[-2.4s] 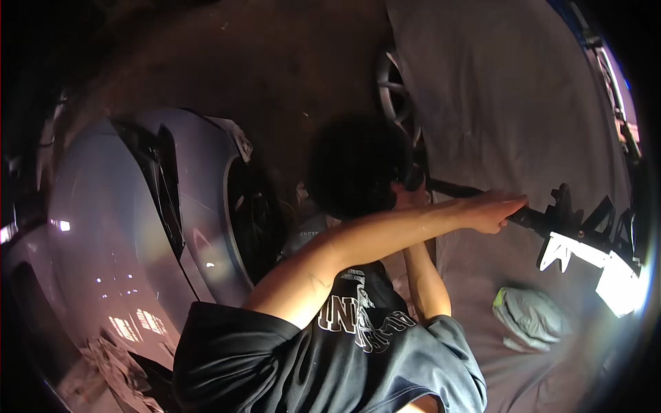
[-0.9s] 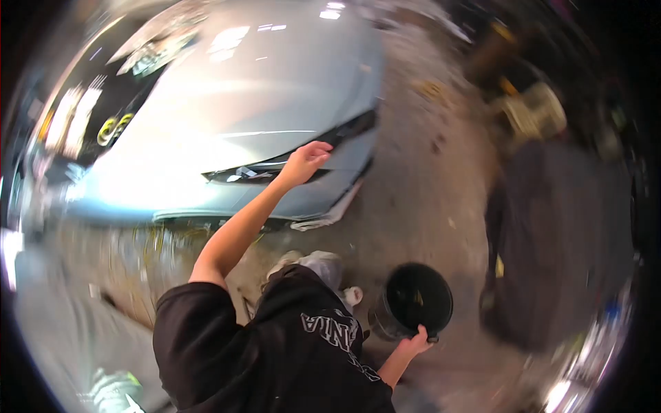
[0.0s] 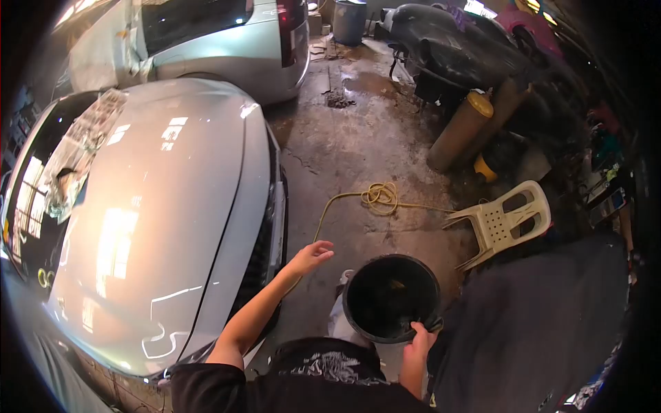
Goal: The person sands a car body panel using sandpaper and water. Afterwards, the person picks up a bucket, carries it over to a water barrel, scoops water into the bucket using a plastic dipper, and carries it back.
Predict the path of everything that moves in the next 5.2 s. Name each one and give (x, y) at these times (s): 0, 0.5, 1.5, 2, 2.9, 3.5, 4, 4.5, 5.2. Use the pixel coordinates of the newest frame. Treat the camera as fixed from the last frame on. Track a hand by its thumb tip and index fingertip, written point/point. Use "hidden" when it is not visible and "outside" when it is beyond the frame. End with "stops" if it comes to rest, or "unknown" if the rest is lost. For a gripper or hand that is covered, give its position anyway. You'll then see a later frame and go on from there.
black plastic bucket: (393, 299) (377, 135) (353, 36) (340, 18) (327, 9) (327, 5) stops
dark sanding block: (434, 325) (412, 130) (370, 21) (348, 15) (326, 10) (326, 5) stops
left hand: (333, 256)/(333, 247) (356, 148)/(350, 146) (344, 36)/(339, 35) (332, 18)/(328, 17) (322, 9)/(319, 8) (322, 4)/(320, 4) stops
right hand: (414, 322)/(430, 313) (402, 134)/(406, 128) (370, 21)/(370, 21) (354, 11)/(354, 11) (347, 15)/(347, 16) (343, 7)/(345, 6) (342, 15)/(342, 15) (352, 17)/(351, 17) (344, 12)/(346, 14)

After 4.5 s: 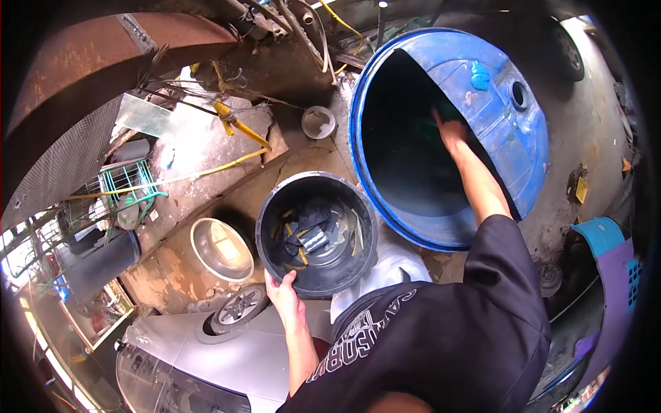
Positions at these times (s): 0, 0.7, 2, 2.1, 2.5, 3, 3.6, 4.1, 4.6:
black plastic bucket: (316, 235) (311, 210) (303, 192) (301, 191) (301, 187) (298, 185) (300, 192) (299, 185) (299, 187)
green plastic dipper: (438, 122) (406, 155) (427, 152) (440, 152) (393, 152) (410, 154) (284, 227) (442, 153) (395, 153)
dark sanding block: (313, 240) (305, 217) hidden hidden hidden hidden hidden hidden hidden
left hand: (294, 274)/(275, 256) (278, 249)/(256, 231) (267, 227)/(249, 202) (263, 225)/(245, 201) (259, 226)/(240, 204) (259, 221)/(242, 196) (257, 216)/(241, 194) (260, 221)/(242, 198) (260, 224)/(241, 200)
right hand: (444, 129)/(435, 110) (422, 171)/(426, 150) (439, 175)/(455, 139) (445, 171)/(451, 140) (401, 163)/(413, 147) (423, 181)/(427, 148) (340, 199)/(288, 189) (447, 172)/(457, 144) (409, 164)/(409, 161)

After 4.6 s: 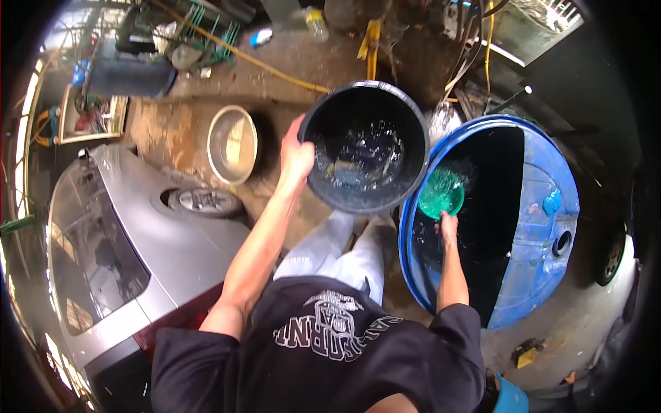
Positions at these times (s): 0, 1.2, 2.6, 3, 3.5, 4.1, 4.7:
green plastic dipper: (441, 194) (478, 174) (442, 168) (413, 123) (459, 234) (449, 200) (421, 155)
right hand: (442, 212)/(443, 210) (456, 219)/(498, 201) (435, 219)/(480, 187) (401, 200)/(428, 166) (456, 248)/(476, 228) (448, 223)/(452, 215) (419, 209)/(447, 165)

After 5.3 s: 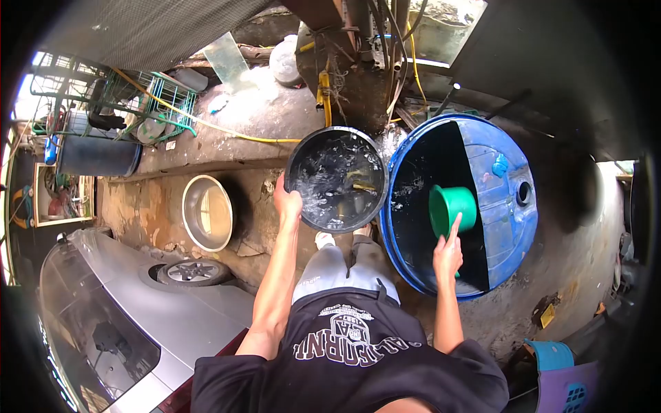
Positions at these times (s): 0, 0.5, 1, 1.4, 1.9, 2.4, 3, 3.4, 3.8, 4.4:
black plastic bucket: (337, 180) (334, 183) (335, 182) (331, 185) (335, 182) (336, 187) (312, 215) (284, 329) outside outside
green plastic dipper: (452, 210) (399, 209) (436, 185) (371, 155) (435, 181) hidden hidden hidden hidden hidden
left hand: (293, 195)/(290, 172) (292, 200)/(287, 176) (291, 199)/(287, 175) (293, 200)/(288, 178) (292, 199)/(286, 176) (297, 203)/(288, 184) (285, 245)/(270, 232) (281, 354)/(265, 348) outside outside
right hand: (442, 238)/(461, 214) (403, 221)/(417, 207) (439, 215)/(459, 195) (386, 214)/(377, 171) (416, 232)/(424, 199) (371, 159)/(381, 154) (339, 175)/(346, 167) (280, 298)/(281, 288) outside/(286, 412) outside

